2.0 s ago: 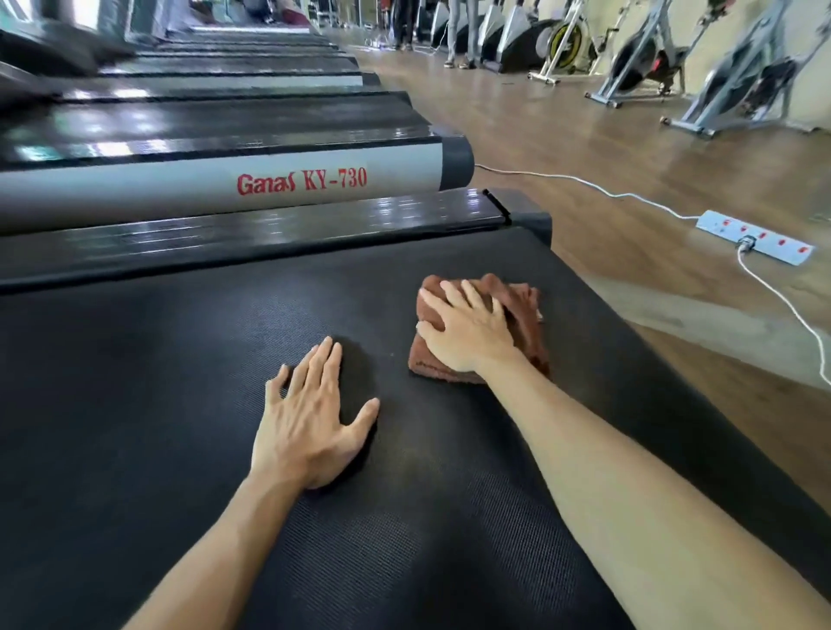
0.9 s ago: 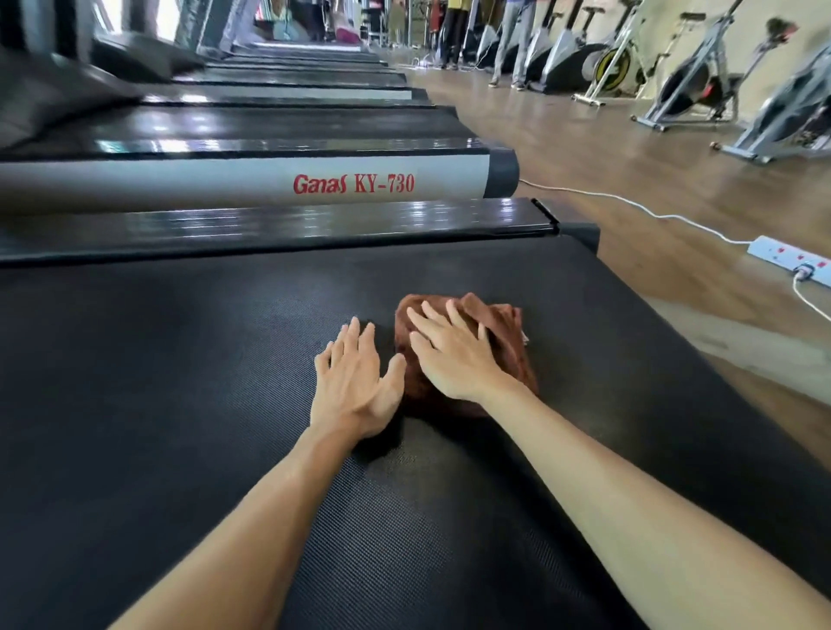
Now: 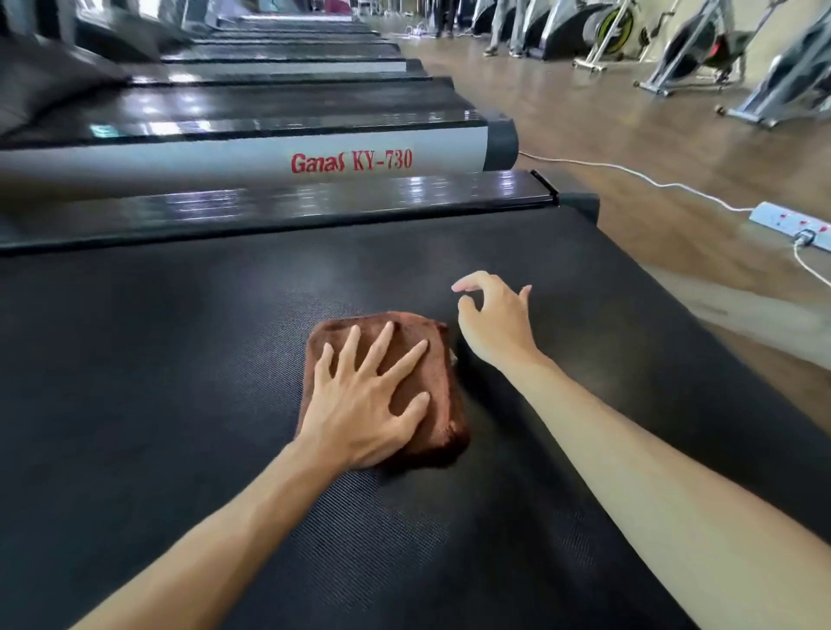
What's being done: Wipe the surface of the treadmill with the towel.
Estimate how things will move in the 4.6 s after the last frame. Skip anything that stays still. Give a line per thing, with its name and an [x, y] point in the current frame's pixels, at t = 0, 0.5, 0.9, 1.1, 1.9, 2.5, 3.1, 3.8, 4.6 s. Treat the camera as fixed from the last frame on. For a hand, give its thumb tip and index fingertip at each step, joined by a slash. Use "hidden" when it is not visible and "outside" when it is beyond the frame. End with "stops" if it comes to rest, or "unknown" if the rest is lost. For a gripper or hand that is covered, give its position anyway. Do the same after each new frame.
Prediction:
brown towel: [383, 387] [385, 381] [373, 380] [442, 369] [704, 466] [775, 423] [621, 313] [534, 340] [423, 489]
left hand: [423, 394]/[421, 336] [398, 406]/[352, 332] [298, 377]/[289, 339] [313, 394]/[322, 360] [470, 413]/[459, 344] [472, 411]/[464, 352] [474, 414]/[466, 355] [472, 409]/[442, 338] [270, 482]/[267, 418]
right hand: [469, 300]/[452, 290] [410, 328]/[409, 294] [351, 367]/[360, 322] [407, 355]/[428, 308] [634, 448]/[666, 387] [726, 361]/[787, 360] [569, 302]/[594, 275] [480, 343]/[499, 291] [354, 549]/[366, 450]

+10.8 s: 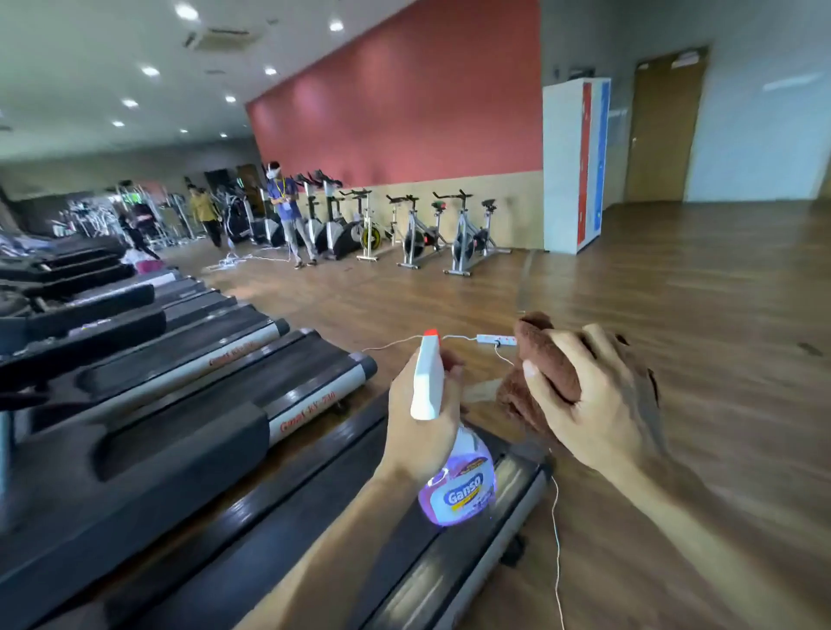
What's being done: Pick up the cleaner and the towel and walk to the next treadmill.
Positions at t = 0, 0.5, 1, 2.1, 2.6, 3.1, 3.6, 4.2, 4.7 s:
brown towel: hidden hidden [624, 140] [520, 147] [480, 153] [427, 167] [375, 188] [325, 213] [303, 237]
purple spray cleaner bottle: hidden hidden [517, 211] [477, 202] [447, 194] [411, 194] [359, 208] [321, 233] [306, 253]

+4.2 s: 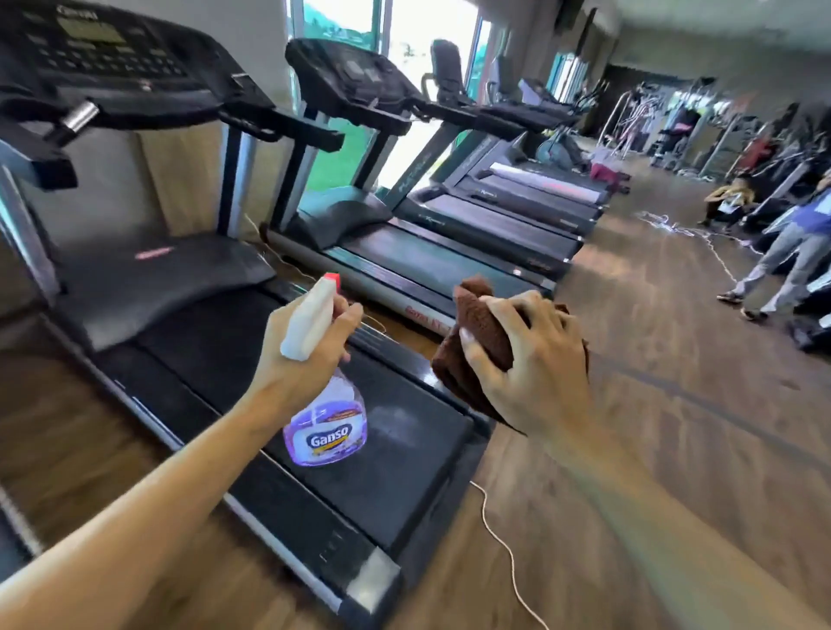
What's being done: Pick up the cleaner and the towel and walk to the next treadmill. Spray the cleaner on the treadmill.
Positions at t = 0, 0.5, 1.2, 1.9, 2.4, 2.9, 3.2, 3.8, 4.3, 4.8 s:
brown towel: [488, 348] [410, 328] [337, 282] [349, 349] [344, 431] [289, 379] [235, 355] [178, 347] [173, 351] [171, 348]
purple spray cleaner bottle: [323, 403] [282, 400] [249, 315] [281, 370] [289, 434] [211, 379] [168, 366] [121, 350] stops
left hand: [357, 306]/[344, 328] [285, 308]/[288, 306] [267, 261]/[267, 262] [313, 327]/[311, 331] [323, 399]/[320, 401] [230, 347]/[232, 348] [177, 329]/[179, 331] [120, 322]/[117, 322] [117, 318]/[112, 319] [108, 319]/[95, 303]
right hand: [470, 329]/[483, 309] [399, 316]/[407, 306] [334, 270]/[351, 269] [349, 339]/[363, 343] [344, 423]/[357, 426] [289, 369]/[298, 366] [232, 345]/[242, 342] [174, 333]/[189, 330] [169, 338]/[183, 335] [164, 334]/[179, 330]

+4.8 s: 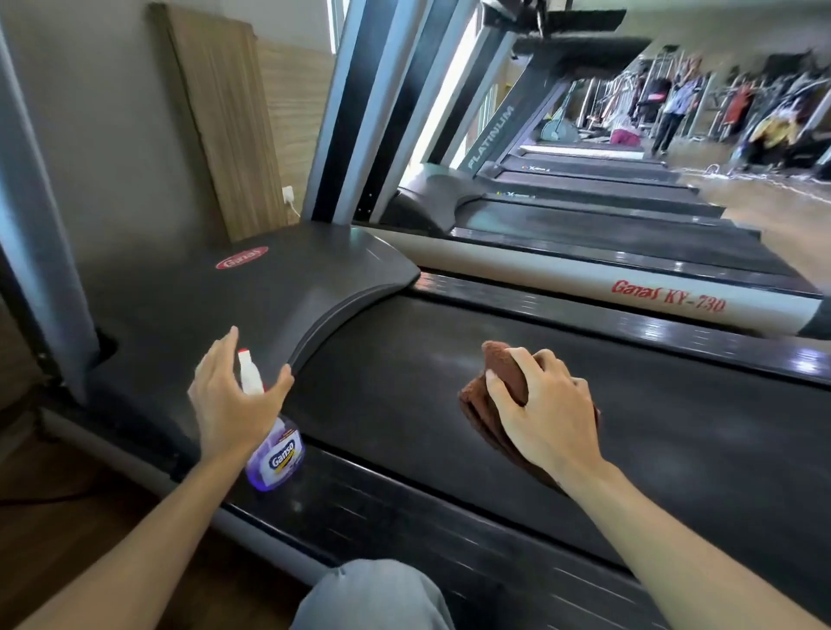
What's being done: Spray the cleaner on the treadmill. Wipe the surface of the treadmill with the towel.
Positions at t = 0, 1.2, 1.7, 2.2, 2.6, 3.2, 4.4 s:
brown towel: [513, 409] [508, 464] [489, 462] [501, 461] [485, 467] [531, 460] [492, 426]
left hand: [286, 367]/[235, 332] [380, 453]/[386, 421] stops
right hand: [494, 371]/[499, 356] [476, 436]/[512, 421] [459, 449]/[466, 422] [469, 444]/[488, 422] [444, 457]/[468, 428] [493, 438]/[524, 422] [452, 410]/[477, 392]

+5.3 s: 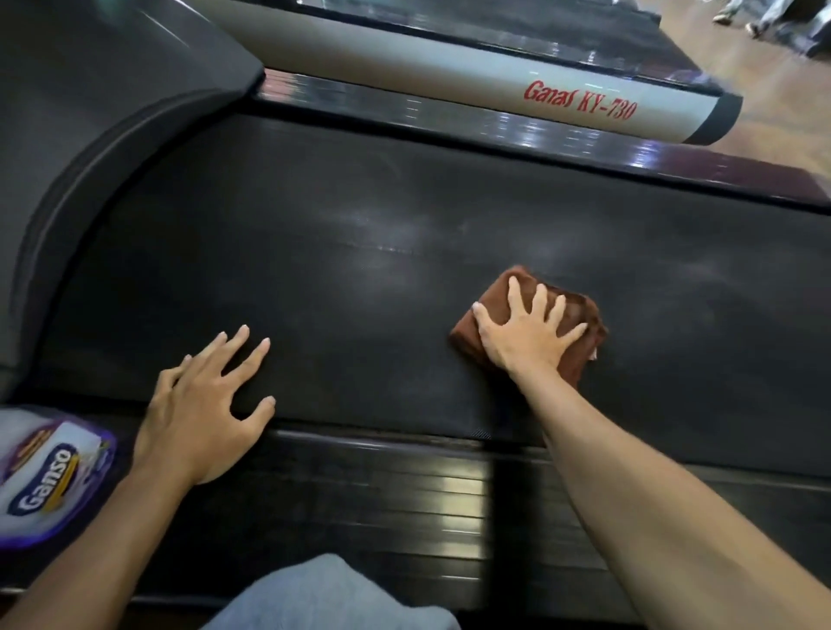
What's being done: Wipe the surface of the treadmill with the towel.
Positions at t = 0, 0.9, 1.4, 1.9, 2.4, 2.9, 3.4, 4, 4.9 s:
brown towel: [530, 327] [506, 340] [444, 351] [429, 362] [424, 368] [388, 369] [376, 368] [436, 368] [405, 299]
right hand: [478, 305]/[516, 282] [454, 318]/[493, 291] [391, 341]/[422, 299] [371, 362]/[396, 312] [363, 371]/[385, 320] [324, 378]/[343, 323] [313, 374]/[332, 321] [376, 369]/[400, 321] [350, 290]/[376, 258]

